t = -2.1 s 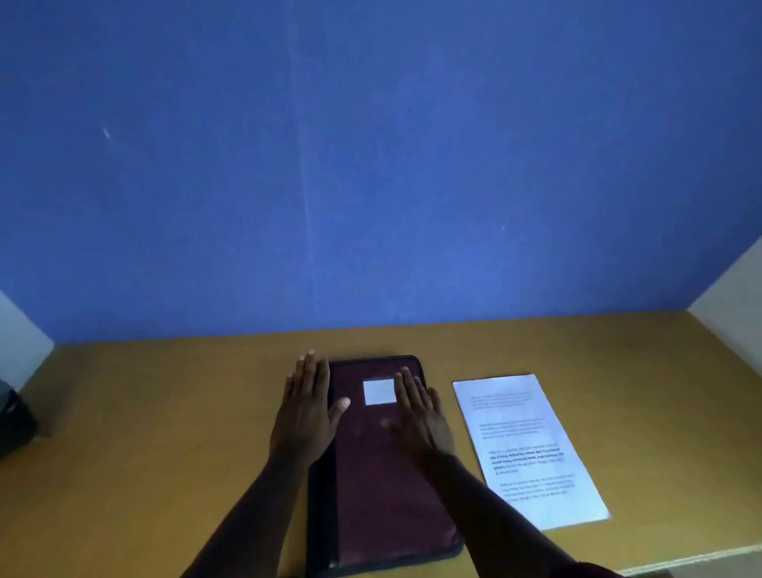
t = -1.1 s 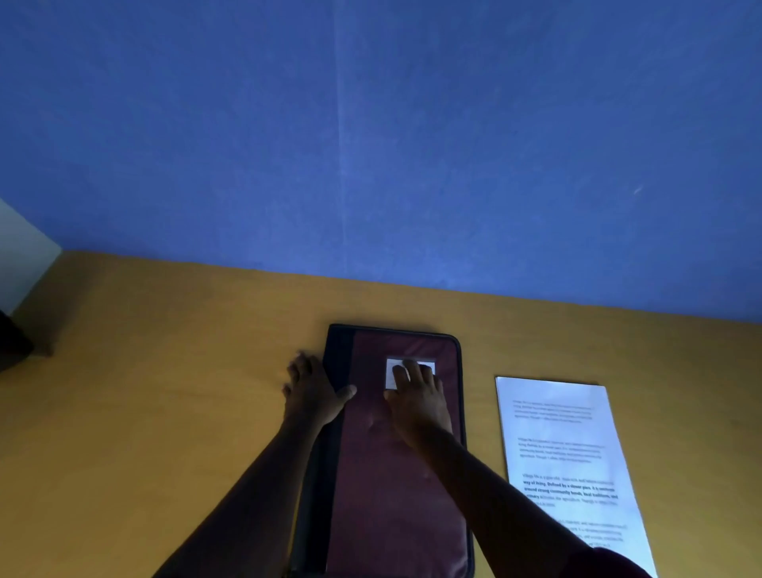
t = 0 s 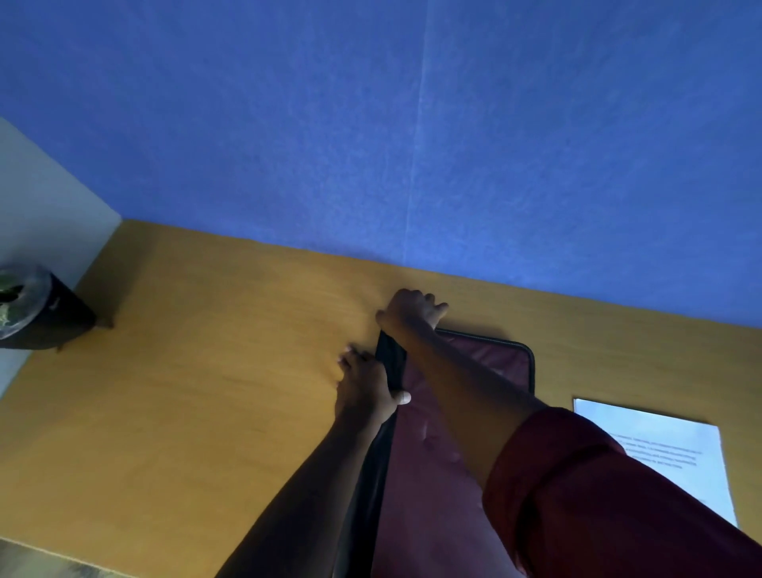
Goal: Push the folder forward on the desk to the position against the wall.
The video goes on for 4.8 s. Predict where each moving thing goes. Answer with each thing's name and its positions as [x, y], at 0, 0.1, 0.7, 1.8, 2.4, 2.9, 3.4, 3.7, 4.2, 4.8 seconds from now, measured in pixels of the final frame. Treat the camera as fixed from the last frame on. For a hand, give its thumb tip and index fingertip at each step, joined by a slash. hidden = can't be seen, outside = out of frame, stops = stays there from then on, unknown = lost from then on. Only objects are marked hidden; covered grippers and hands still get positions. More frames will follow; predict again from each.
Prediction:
maroon zippered folder: [443, 462] [443, 461] [443, 457] [438, 461] [439, 457] [441, 460] [442, 467] [444, 469] [440, 475] [440, 495]
left hand: [407, 395]/[356, 347] [407, 396]/[357, 346] [406, 395]/[357, 346] [408, 394]/[359, 347] [407, 392]/[360, 348] [398, 433]/[359, 381] [377, 513]/[347, 451] [360, 562]/[341, 492] outside/[340, 507] outside/[331, 533]
right hand: [387, 314]/[399, 309] [392, 316]/[396, 307] [427, 317]/[426, 314] [537, 361]/[538, 344] [554, 373]/[546, 370] [550, 431]/[543, 428] [547, 535]/[542, 537] outside outside outside

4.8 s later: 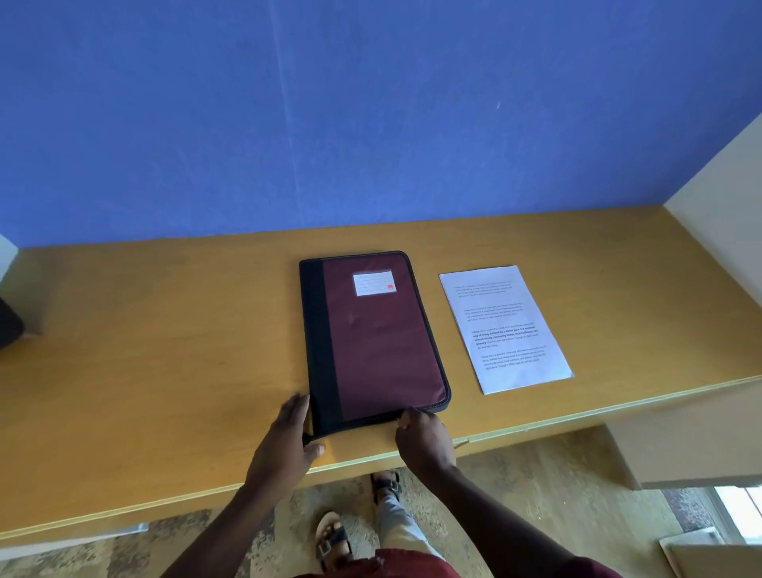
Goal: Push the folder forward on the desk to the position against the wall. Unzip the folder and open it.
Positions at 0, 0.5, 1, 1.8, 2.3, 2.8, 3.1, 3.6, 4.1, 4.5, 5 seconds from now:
maroon zippered folder: [370, 337] [368, 333] [366, 333] [369, 333] [370, 335] [370, 336] [371, 333] [372, 330] [347, 336] [315, 343] [300, 351]
left hand: [321, 441]/[304, 393] [345, 452]/[347, 433] [347, 438]/[346, 438] [297, 449]/[305, 445] [274, 444]/[287, 441] [310, 409]/[312, 391] [328, 384]/[331, 367] [371, 287]/[370, 266] [336, 258]/[334, 242] [232, 276]/[236, 263] [199, 341]/[164, 310]
right hand: [406, 427]/[406, 433] [351, 435]/[351, 439] [351, 441]/[346, 449] [382, 418]/[385, 423] [410, 407]/[403, 426] [433, 381]/[438, 370] [440, 359]/[448, 350] [409, 302]/[416, 305] [342, 281]/[341, 292] [364, 330]/[368, 317] [387, 378]/[389, 347]

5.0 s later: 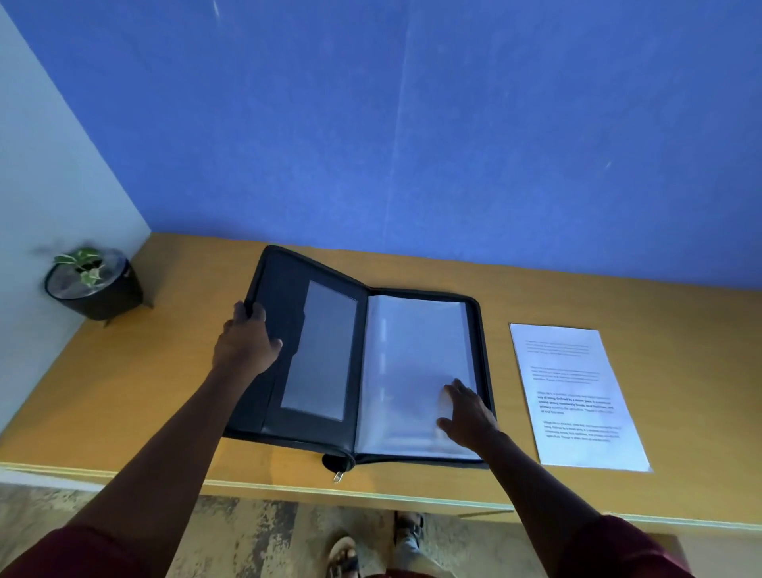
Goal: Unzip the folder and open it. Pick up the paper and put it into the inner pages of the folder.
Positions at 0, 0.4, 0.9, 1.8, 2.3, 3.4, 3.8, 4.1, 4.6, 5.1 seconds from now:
stack of printed white paper: [574, 392] [574, 392] [574, 392] [574, 392] [574, 392] [575, 396] [576, 397] [574, 397] [587, 367] [587, 320]
left hand: [277, 343]/[254, 308] [275, 371]/[247, 335] [279, 395]/[250, 353] [427, 362]/[414, 318] [526, 377]/[512, 334] [547, 364]/[544, 372] [553, 373]/[547, 370] [552, 380]/[551, 374] [562, 348]/[572, 341] [546, 321]/[545, 310]
right hand: [439, 420]/[446, 388] [446, 427]/[449, 385] [447, 433]/[451, 387] [535, 398]/[537, 371] [611, 394]/[621, 374] [603, 401]/[618, 379] [603, 400]/[618, 377] [603, 401]/[617, 377] [611, 374]/[613, 372] [618, 339]/[621, 325]

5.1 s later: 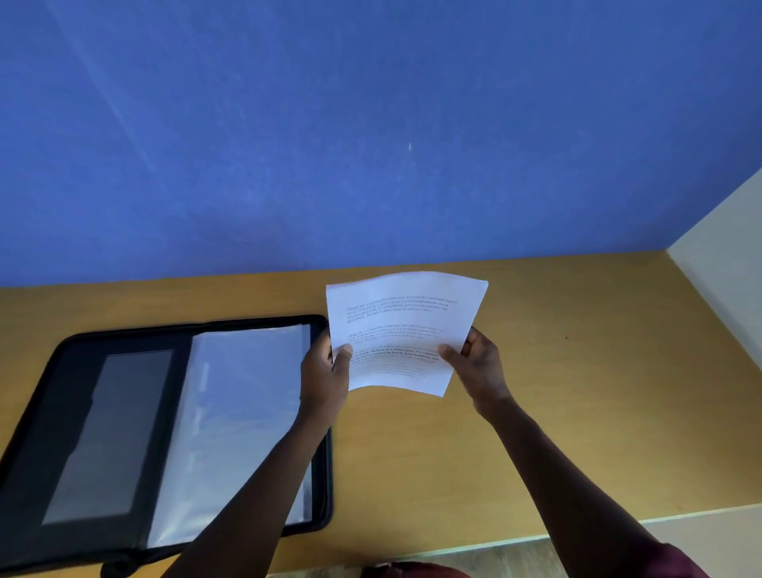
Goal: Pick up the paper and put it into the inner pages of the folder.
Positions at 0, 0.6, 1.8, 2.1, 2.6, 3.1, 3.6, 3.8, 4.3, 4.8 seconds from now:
stack of printed white paper: [402, 334] [408, 337] [318, 332] [288, 293] [253, 235] [235, 239] [231, 257] [233, 266] [259, 268] [261, 268]
left hand: [346, 346]/[349, 331] [350, 355]/[352, 354] [257, 337]/[263, 327] [206, 313]/[222, 317] [215, 356]/[216, 323] [221, 352]/[221, 336] [214, 342]/[218, 342] [219, 338]/[220, 341] [210, 340]/[212, 340] [193, 336]/[193, 338]
right hand: [440, 350]/[441, 333] [441, 356]/[439, 346] [359, 328]/[354, 313] [323, 294]/[317, 278] [280, 247]/[279, 234] [260, 254]/[259, 243] [258, 271]/[257, 258] [262, 276]/[259, 263] [283, 274]/[280, 261] [281, 273]/[283, 263]

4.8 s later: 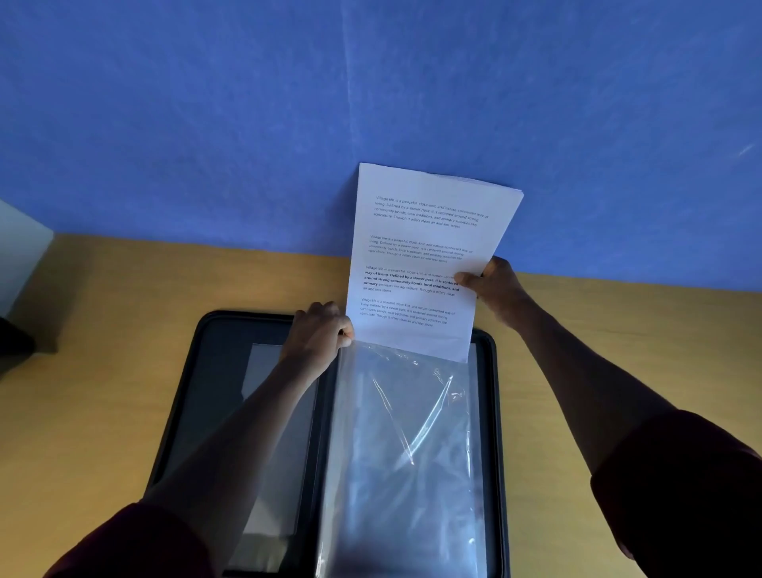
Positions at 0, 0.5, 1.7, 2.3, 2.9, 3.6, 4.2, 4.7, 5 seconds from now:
stack of printed white paper: [424, 265] [404, 293] [405, 331] [404, 343] [402, 362] [402, 371] [398, 393] [399, 427] [398, 435]
left hand: [345, 338]/[345, 341] [352, 340]/[357, 331] [415, 434]/[400, 371] stops
right hand: [455, 280]/[455, 265] [442, 298]/[443, 283] [451, 297]/[447, 287] [448, 303]/[443, 290] [428, 287]/[430, 268] [422, 296]/[401, 282] [428, 309]/[399, 302] [420, 332]/[396, 327] [404, 334]/[392, 333]

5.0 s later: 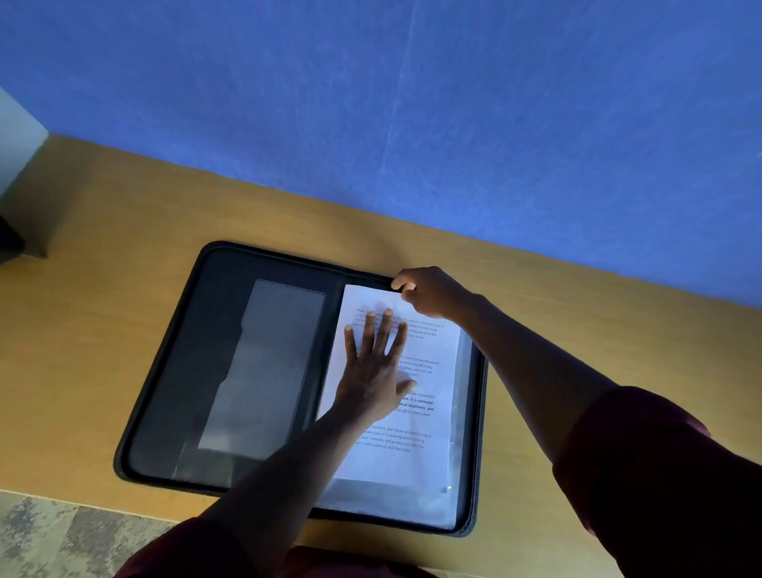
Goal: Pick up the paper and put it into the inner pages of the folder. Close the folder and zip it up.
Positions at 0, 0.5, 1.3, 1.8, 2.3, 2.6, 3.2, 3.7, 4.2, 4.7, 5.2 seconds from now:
maroon zippered folder: [318, 379] [318, 379] [318, 379] [318, 379] [318, 379] [318, 379] [328, 379] [320, 389] [324, 409] [377, 418] [407, 400]
stack of printed white paper: [391, 384] [390, 395] [391, 407] stops
left hand: [411, 383]/[399, 323] [412, 383]/[398, 322] [414, 381]/[399, 321] [401, 388]/[393, 329] [303, 396]/[278, 347] [214, 382]/[172, 344] [184, 368]/[154, 335] [144, 332]/[136, 317] [204, 333]/[196, 303] [371, 370]/[365, 354] [489, 420]/[444, 359]
right hand: [409, 291]/[397, 288] [402, 293]/[396, 299] [451, 323]/[449, 318] [431, 369]/[452, 328] [418, 396]/[439, 355] [417, 396]/[436, 355] [414, 393]/[435, 355] [411, 390]/[434, 356] [415, 403]/[437, 362] [457, 411]/[473, 367] [519, 422]/[540, 383]

